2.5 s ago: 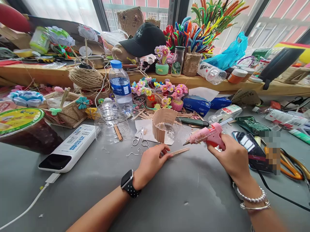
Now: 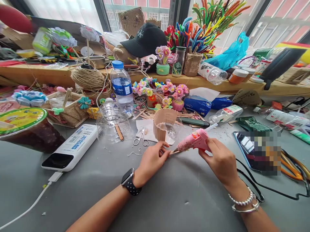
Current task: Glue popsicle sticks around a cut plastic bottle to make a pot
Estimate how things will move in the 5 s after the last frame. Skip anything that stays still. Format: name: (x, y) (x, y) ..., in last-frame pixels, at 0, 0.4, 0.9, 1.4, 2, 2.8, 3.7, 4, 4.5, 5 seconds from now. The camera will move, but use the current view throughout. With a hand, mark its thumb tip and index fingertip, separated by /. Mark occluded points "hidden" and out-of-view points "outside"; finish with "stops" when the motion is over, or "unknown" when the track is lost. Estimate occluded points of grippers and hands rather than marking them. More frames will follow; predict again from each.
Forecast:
pink hot glue gun: (196, 139) (196, 140) (196, 140) (196, 141) (206, 135) (210, 134) (204, 131) stops
left hand: (169, 151)/(170, 149) (169, 151)/(170, 149) (169, 151)/(170, 149) (169, 152)/(170, 149) (169, 152)/(170, 150) (172, 154)/(173, 151) (174, 154)/(172, 146) (174, 153)/(172, 146) (174, 156)/(173, 145) (173, 157)/(172, 139)
right hand: (203, 146)/(202, 141) (204, 146)/(203, 141) (203, 147)/(202, 138) (203, 146)/(203, 139) (208, 142)/(214, 138) (208, 140)/(216, 136) (189, 149)/(188, 144) (175, 159)/(174, 155) (174, 156)/(174, 155) (175, 156)/(175, 156)

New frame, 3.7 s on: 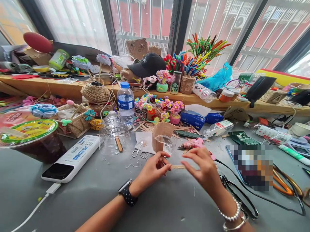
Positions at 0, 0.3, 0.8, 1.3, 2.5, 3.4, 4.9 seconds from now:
wooden popsicle stick: (178, 167) (172, 169) hidden hidden hidden (190, 137) (174, 150)
cut plastic bottle pot covered with popsicle sticks: (164, 137) (164, 137) (164, 137) (164, 137) (163, 140) (165, 156) (168, 153)
left hand: (172, 166)/(170, 159) (171, 165)/(170, 158) (171, 168)/(171, 158) (171, 169)/(170, 152) (161, 143)/(160, 136) (172, 140)/(169, 144) (172, 124)/(170, 132)
right hand: (185, 161)/(184, 156) (172, 171)/(172, 167) (172, 168)/(171, 167) (172, 168)/(172, 168) (213, 133)/(212, 130) (198, 122)/(197, 123) (175, 132)/(172, 129)

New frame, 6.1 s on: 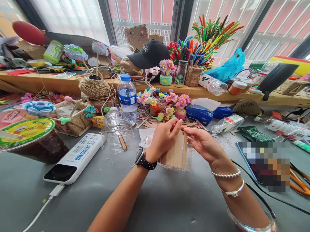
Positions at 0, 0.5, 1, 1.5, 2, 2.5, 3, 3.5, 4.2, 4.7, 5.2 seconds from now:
wooden popsicle stick: (185, 151) (184, 151) (184, 151) (184, 151) (182, 149) (180, 148) (180, 147) (179, 147) (180, 149) (178, 155) (177, 156)
cut plastic bottle pot covered with popsicle sticks: (176, 152) (176, 152) (177, 152) (176, 152) (174, 151) (173, 149) (173, 148) (172, 148) (173, 151) (169, 155) (168, 156)
left hand: (182, 122)/(178, 131) (182, 122)/(179, 128) (181, 121)/(179, 126) (181, 121)/(179, 127) (178, 121)/(177, 125) (177, 120)/(176, 124) (177, 121)/(176, 125) (178, 122)/(176, 125) (177, 124)/(177, 127) (180, 143)/(179, 133) (180, 146)/(179, 134)
right hand: (185, 130)/(181, 127) (184, 130)/(181, 128) (184, 129)/(180, 128) (183, 130)/(180, 129) (183, 135)/(180, 124) (181, 169)/(181, 123) (181, 166)/(179, 125) (179, 166)/(179, 127) (180, 168)/(177, 129) (179, 173)/(175, 130) (177, 176)/(171, 133)

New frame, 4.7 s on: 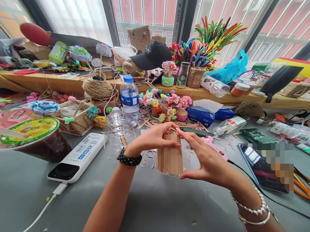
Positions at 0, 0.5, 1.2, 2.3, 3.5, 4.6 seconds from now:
cut plastic bottle pot covered with popsicle sticks: (171, 156) (170, 158) (169, 158) (171, 160) (175, 146) (195, 129)
left hand: (182, 145)/(181, 134) (182, 147)/(181, 136) (181, 147)/(180, 135) (184, 150)/(182, 130) (181, 155)/(187, 147) (195, 131)/(185, 118)
right hand: (181, 175)/(177, 131) (179, 177)/(173, 134) (176, 177)/(172, 134) (181, 165)/(178, 137) (178, 165)/(176, 164) (209, 126)/(194, 116)

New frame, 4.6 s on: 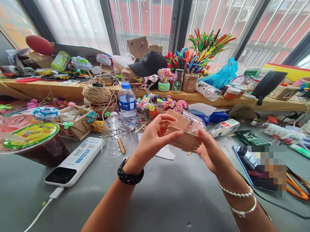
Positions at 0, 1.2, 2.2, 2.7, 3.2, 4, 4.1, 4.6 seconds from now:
left hand: (183, 132)/(175, 121) (171, 124)/(183, 119) (162, 116)/(175, 113) (173, 123)/(183, 120) (173, 119)/(187, 120) (187, 136)/(194, 124) (182, 128)/(192, 123) (175, 122)/(190, 124)
right hand: (196, 128)/(185, 119) (188, 137)/(198, 115) (198, 133)/(198, 114) (197, 131)/(198, 114) (196, 130)/(190, 122) (199, 128)/(190, 121) (199, 128)/(191, 122) (198, 130)/(193, 119)

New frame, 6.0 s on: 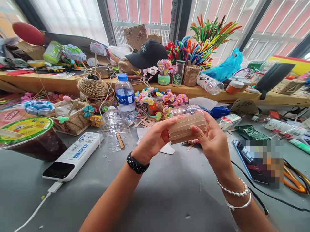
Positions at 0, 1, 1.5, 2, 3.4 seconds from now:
cut plastic bottle pot covered with popsicle sticks: (186, 126) (186, 122) (186, 121) (189, 120) (188, 116)
left hand: (176, 119)/(185, 118) (183, 123)/(183, 123) (183, 125)/(182, 124) (172, 121)/(176, 118) (172, 119)/(171, 121)
right hand: (194, 128)/(201, 110) (189, 131)/(200, 109) (190, 132)/(200, 109) (197, 131)/(210, 107) (205, 131)/(215, 103)

